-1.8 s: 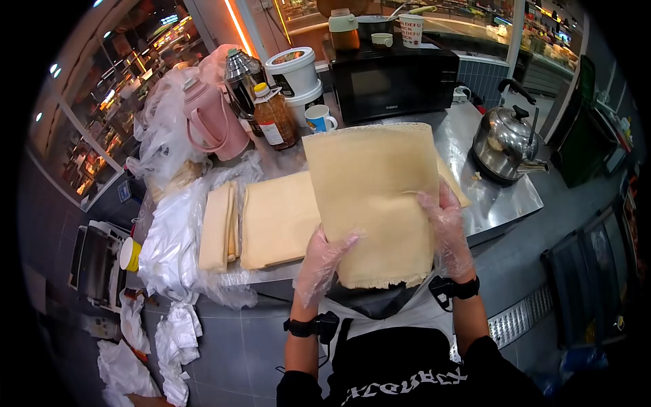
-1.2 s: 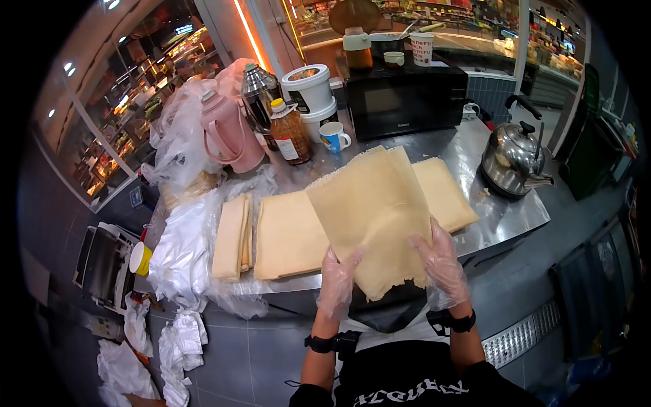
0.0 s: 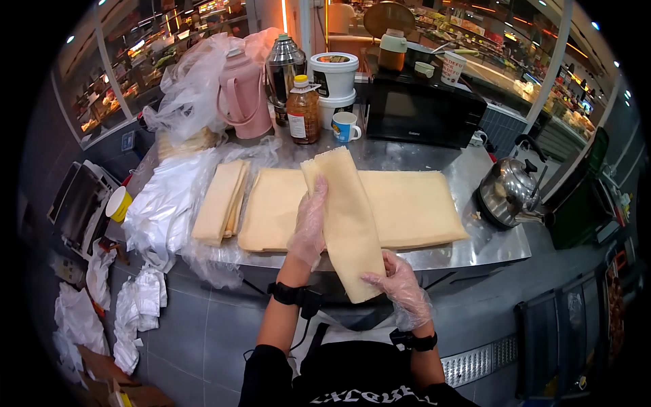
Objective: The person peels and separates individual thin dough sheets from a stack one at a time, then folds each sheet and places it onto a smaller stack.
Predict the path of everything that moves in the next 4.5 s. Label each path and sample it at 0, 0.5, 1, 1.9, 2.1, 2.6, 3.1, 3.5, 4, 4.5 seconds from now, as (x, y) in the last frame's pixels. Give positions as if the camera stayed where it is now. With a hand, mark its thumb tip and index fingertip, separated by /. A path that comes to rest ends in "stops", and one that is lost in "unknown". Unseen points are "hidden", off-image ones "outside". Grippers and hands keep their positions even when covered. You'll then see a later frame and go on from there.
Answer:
thin pale dough sheet: (347, 224) (350, 215) (357, 213) (404, 240) (405, 245) (351, 231) (352, 240) (350, 245) (350, 238) (272, 240)
left hand: (319, 176)/(338, 176) (333, 167)/(345, 176) (351, 228)/(341, 222) (370, 275)/(363, 271) (370, 280)/(361, 272) (323, 289)/(320, 289) (217, 221)/(210, 217) (195, 210)/(192, 213) (206, 217)/(198, 221) (269, 248)/(269, 239)
right hand: (363, 276)/(368, 250) (350, 282)/(347, 260) (366, 255)/(373, 248) (439, 210)/(426, 215) (451, 209)/(438, 215) (345, 263)/(348, 246) (362, 258)/(360, 249) (361, 261)/(359, 256) (363, 255)/(356, 247) (308, 286)/(314, 259)

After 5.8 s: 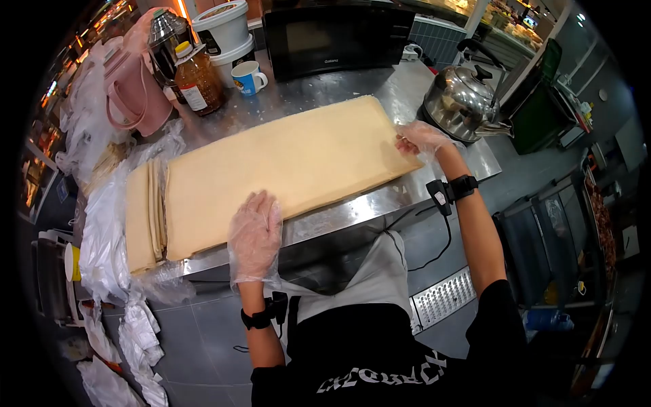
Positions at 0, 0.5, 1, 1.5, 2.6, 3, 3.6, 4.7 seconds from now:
left hand: (275, 208)/(269, 199) (307, 188)/(291, 184) (384, 137)/(372, 149) (373, 135)/(370, 145) stops
right hand: (395, 129)/(398, 144) (391, 146)/(397, 144) (380, 147)/(377, 146) (404, 127)/(398, 131) (376, 108)/(375, 113) (368, 105)/(368, 109) (369, 103)/(369, 109) (377, 108)/(373, 109)

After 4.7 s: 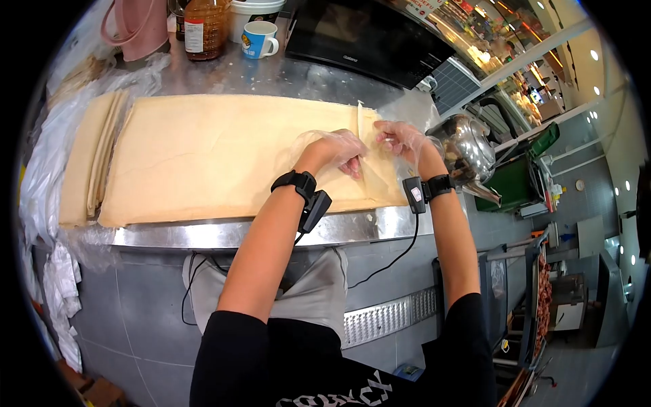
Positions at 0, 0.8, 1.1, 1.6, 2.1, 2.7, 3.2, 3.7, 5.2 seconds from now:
left hand: (368, 152)/(358, 164) (366, 152)/(358, 164) (367, 152)/(358, 166) (367, 153)/(355, 167) (366, 153)/(356, 167) (366, 152)/(357, 165) (367, 153)/(357, 165) (368, 147)/(357, 160) (371, 184)/(366, 174)
right hand: (381, 127)/(376, 126) (378, 125)/(375, 131) (380, 125)/(375, 124) (378, 120)/(374, 123) (378, 122)/(374, 124) (383, 125)/(377, 125) (379, 132)/(374, 131) (399, 155)/(397, 156) (406, 195)/(390, 199)

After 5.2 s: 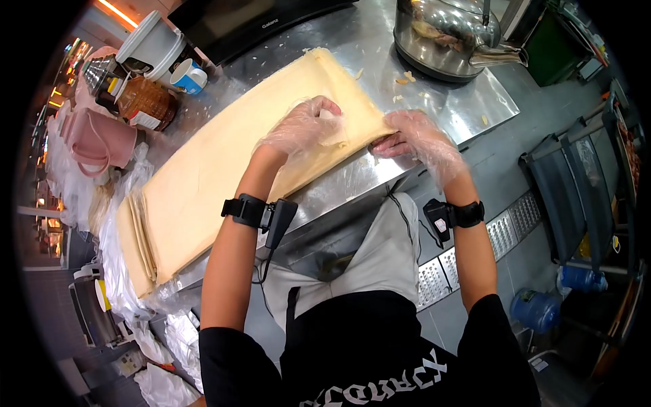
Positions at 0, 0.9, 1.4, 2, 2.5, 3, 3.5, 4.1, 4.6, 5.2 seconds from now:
left hand: (336, 129)/(334, 119) (350, 131)/(348, 125) (316, 139)/(316, 124) (315, 146)/(310, 125) (315, 147)/(310, 125) (321, 141)/(310, 109) (313, 136)/(298, 114) (313, 137)/(313, 112) (278, 184)/(278, 167) (190, 238)/(185, 222)
right hand: (385, 116)/(378, 129) (379, 120)/(376, 133) (352, 68)/(345, 77) (336, 60)/(334, 69) (330, 77)/(335, 75) (336, 84)/(347, 78) (341, 84)/(347, 85) (308, 80)/(317, 88) (328, 86)/(338, 82) (174, 151)/(192, 136)

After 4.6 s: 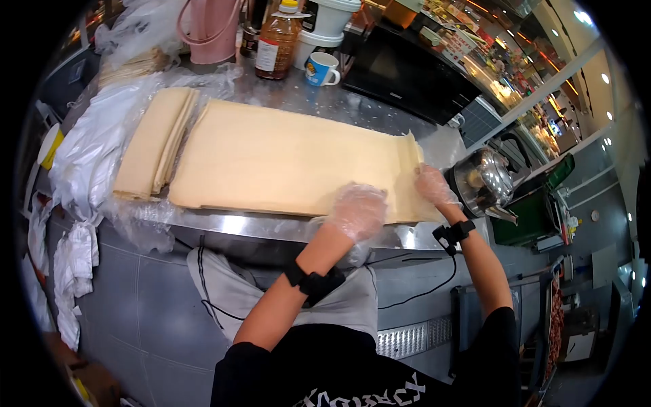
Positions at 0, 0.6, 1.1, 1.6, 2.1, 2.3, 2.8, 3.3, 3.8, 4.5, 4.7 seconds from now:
thin pale dough sheet: (299, 163) (300, 163) (256, 130) (335, 120) (336, 147) (372, 115) (336, 138) (319, 194) (339, 193) (300, 207) (297, 209)
left hand: (384, 210)/(381, 199) (267, 190)/(262, 173) (355, 225)/(350, 204) (285, 173)/(279, 152) (263, 190)/(260, 177) (244, 199)/(241, 188) (199, 187)/(192, 177) (200, 183)/(197, 184) (215, 174)/(211, 175) (218, 189)/(218, 194) (217, 188)/(217, 189)
right hand: (416, 173)/(419, 175) (323, 119)/(335, 123) (224, 10)/outside (486, 103)/(491, 73) (476, 133)/(484, 108) (509, 96)/(516, 75) (509, 156)/(514, 140) (442, 230)/(447, 217) (481, 216)/(477, 212) (356, 254)/(349, 223) (354, 256)/(347, 225)

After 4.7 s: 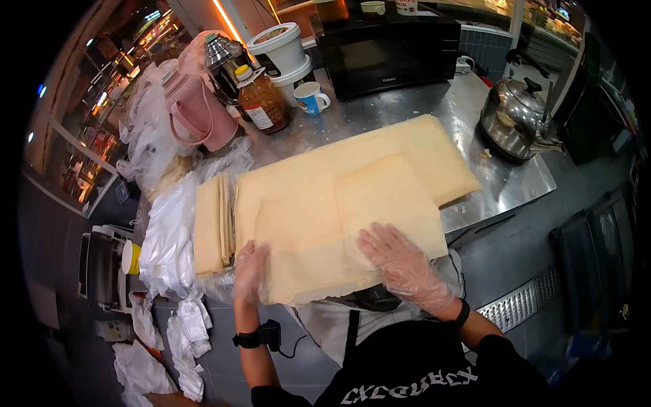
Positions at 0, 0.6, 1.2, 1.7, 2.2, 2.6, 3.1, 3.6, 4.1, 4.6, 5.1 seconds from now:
thin pale dough sheet: (346, 230) (356, 177) (337, 194) (337, 197) (339, 193) (376, 188) (378, 192) (359, 155) (357, 176) (354, 189) (366, 170)
left hand: (264, 245)/(267, 244) (237, 199)/(241, 198) (262, 219)/(261, 220) (259, 214)/(259, 217) (266, 189)/(270, 193) (382, 164)/(376, 168) (356, 171)/(338, 171) (337, 172)/(330, 152) (328, 201)/(320, 173) (321, 177)/(318, 166) (326, 213)/(323, 191)
right hand: (382, 264)/(364, 240) (516, 119)/(503, 120) (402, 198)/(385, 177) (379, 234)/(360, 217) (358, 242)/(352, 223) (394, 240)/(394, 228) (412, 170)/(420, 174) (395, 156)/(387, 138) (404, 130)/(393, 114) (408, 114)/(399, 116) (427, 128)/(409, 121)

